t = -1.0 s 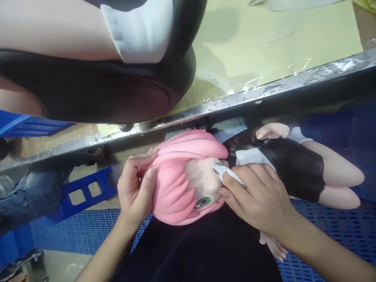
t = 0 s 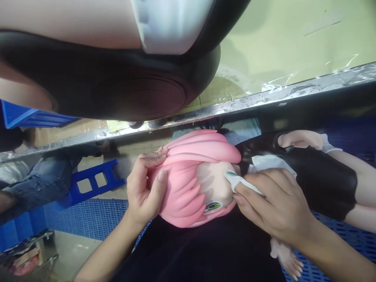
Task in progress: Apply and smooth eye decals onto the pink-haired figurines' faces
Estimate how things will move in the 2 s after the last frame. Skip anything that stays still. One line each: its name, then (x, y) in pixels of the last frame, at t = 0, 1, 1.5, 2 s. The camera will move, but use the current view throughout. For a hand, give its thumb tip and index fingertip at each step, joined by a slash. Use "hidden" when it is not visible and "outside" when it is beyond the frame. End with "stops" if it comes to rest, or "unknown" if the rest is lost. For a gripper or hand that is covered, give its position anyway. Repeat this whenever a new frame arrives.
white wiping cloth: (240, 183) (253, 180) (237, 179) (241, 178)
right hand: (237, 190)/(236, 190) (249, 191)/(250, 188) (238, 187)/(235, 185) (242, 184)/(238, 184)

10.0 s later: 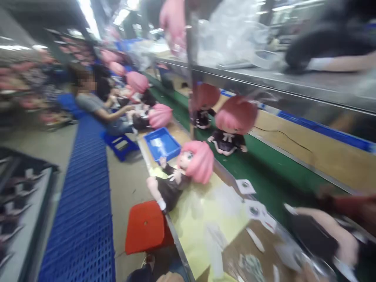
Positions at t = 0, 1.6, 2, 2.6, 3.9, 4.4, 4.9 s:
pink-haired figurine in black dress: (151, 118) (151, 118) (151, 118) (146, 122) (138, 121) stops
white wiping cloth: hidden (97, 167) (115, 154) (139, 113) stops
right hand: (277, 251)/(281, 243) (95, 167)/(101, 163) (115, 153)/(119, 150) (140, 114)/(141, 110) (137, 117)/(139, 113) unknown

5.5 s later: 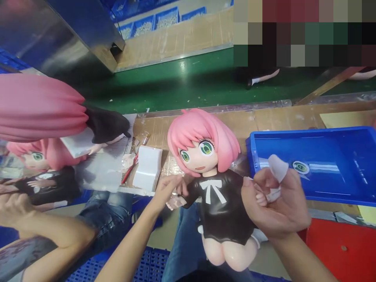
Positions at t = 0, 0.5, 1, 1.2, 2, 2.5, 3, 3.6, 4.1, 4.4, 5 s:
white wiping cloth: (276, 174) (245, 189) (221, 200) (212, 187) (212, 184) (213, 181) (213, 181) (214, 182) (214, 180) (213, 180) (211, 178)
left hand: (182, 174)/(179, 194) (175, 161)/(177, 144) (188, 147)/(190, 138) (189, 147)/(193, 138) (190, 147)/(191, 139) stops

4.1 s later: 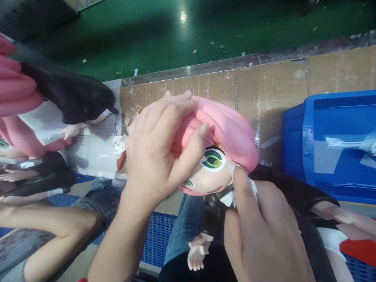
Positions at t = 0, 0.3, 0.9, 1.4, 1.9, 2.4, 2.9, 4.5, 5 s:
pink-haired figurine in black dress: (239, 182) (238, 182) (238, 182) (238, 182) (238, 182) (238, 182) (238, 183) (240, 186) outside
white wiping cloth: (244, 182) (243, 182) (240, 179) (238, 176) (238, 177) (236, 173) (236, 174) (239, 180) (292, 217)
left hand: (208, 128)/(210, 111) (206, 127)/(210, 111) (207, 129)/(207, 113) (204, 129)/(212, 112) (204, 131)/(211, 111) (204, 128)/(209, 112) (204, 129)/(210, 111) (207, 128)/(207, 110) (101, 260)/(116, 212)
right hand: (237, 206)/(234, 164) (234, 205)/(232, 164) (235, 203)/(232, 168) (235, 203)/(232, 168) (234, 206)/(232, 169) (231, 200)/(232, 166) (233, 201)/(234, 167) (231, 208)/(234, 176) unknown

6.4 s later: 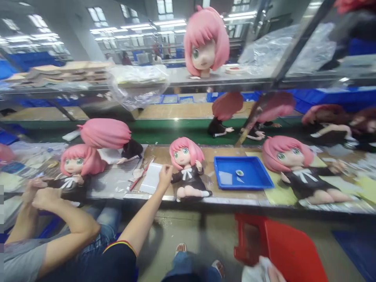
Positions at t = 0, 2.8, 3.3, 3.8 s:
pink-haired figurine in black dress: (187, 170) hidden (198, 161) (198, 161)

